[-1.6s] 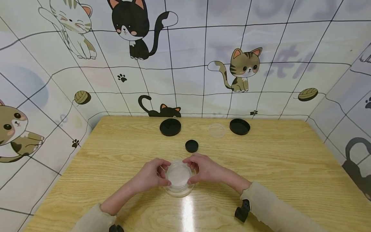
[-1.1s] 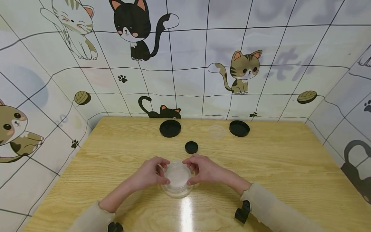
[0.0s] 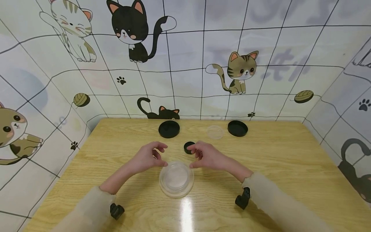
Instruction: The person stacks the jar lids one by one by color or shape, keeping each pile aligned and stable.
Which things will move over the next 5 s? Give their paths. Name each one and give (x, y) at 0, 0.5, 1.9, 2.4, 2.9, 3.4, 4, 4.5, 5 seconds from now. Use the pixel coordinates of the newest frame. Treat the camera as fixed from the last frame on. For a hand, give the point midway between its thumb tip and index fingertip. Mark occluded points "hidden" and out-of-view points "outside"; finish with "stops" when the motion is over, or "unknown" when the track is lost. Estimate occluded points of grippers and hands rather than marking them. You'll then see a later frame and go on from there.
small clear plastic lid: (215, 132) (215, 132) (215, 132) (215, 134) (215, 134) (215, 134) (198, 143) (183, 153) (175, 169)
left hand: (169, 156) (184, 143) (210, 130) (210, 134) (211, 134) (211, 134) (193, 145) (179, 155) (171, 170)
right hand: (191, 158) (201, 138) (222, 135) (221, 137) (222, 136) (223, 137) (207, 145) (193, 156) (184, 169)

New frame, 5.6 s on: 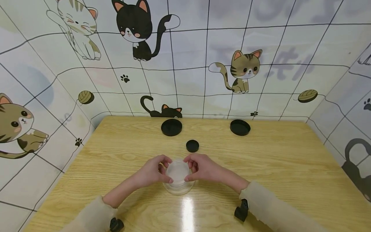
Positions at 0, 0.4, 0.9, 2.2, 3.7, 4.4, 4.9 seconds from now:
left hand: (174, 172) (174, 173) (174, 172) (164, 132) (165, 127) stops
right hand: (187, 172) (186, 171) (186, 170) (193, 131) (184, 129) stops

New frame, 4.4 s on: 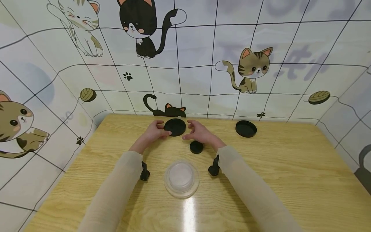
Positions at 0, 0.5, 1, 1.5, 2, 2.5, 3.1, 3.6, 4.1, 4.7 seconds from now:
large black lid: (175, 127) (175, 127) (178, 130) (177, 129) (184, 127) (200, 138) (218, 157) (228, 170) (233, 178) (235, 180)
left hand: (170, 127) (171, 129) (173, 132) (172, 131) (179, 130) (194, 139) (211, 159) (219, 172) (224, 181) (227, 183)
right hand: (187, 129) (186, 129) (188, 131) (188, 131) (196, 129) (213, 141) (233, 162) (243, 176) (248, 181) (250, 185)

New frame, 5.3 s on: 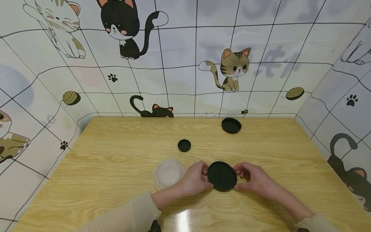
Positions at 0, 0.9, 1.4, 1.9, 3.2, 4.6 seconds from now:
left hand: (213, 179) (210, 141) (221, 140) (215, 137) (217, 131) (228, 125)
right hand: (235, 179) (228, 149) (227, 145) (218, 145) (226, 143) (239, 127)

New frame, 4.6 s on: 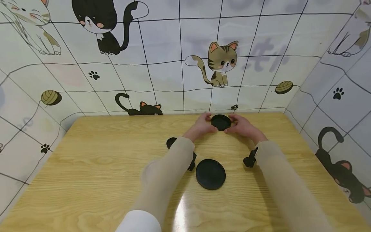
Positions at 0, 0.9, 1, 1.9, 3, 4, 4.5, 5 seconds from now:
medium black lid: (221, 122) (222, 123) (222, 123) (224, 117) (208, 160) (211, 173) stops
left hand: (217, 121) (219, 123) (219, 122) (220, 115) (202, 161) (205, 175) (204, 175) (196, 159)
right hand: (229, 123) (230, 125) (230, 125) (234, 120) (218, 162) (220, 174) (219, 174) (215, 158)

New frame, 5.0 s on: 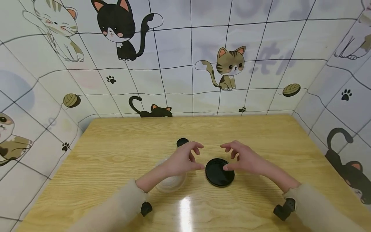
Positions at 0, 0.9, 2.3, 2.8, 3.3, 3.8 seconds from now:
small black lid: (182, 142) (182, 142) (182, 145) (190, 144) (209, 160) (215, 169)
left hand: (206, 157) (177, 139) (182, 146) (190, 146) (207, 160) (213, 170)
right hand: (224, 157) (190, 142) (189, 146) (197, 146) (215, 161) (221, 170)

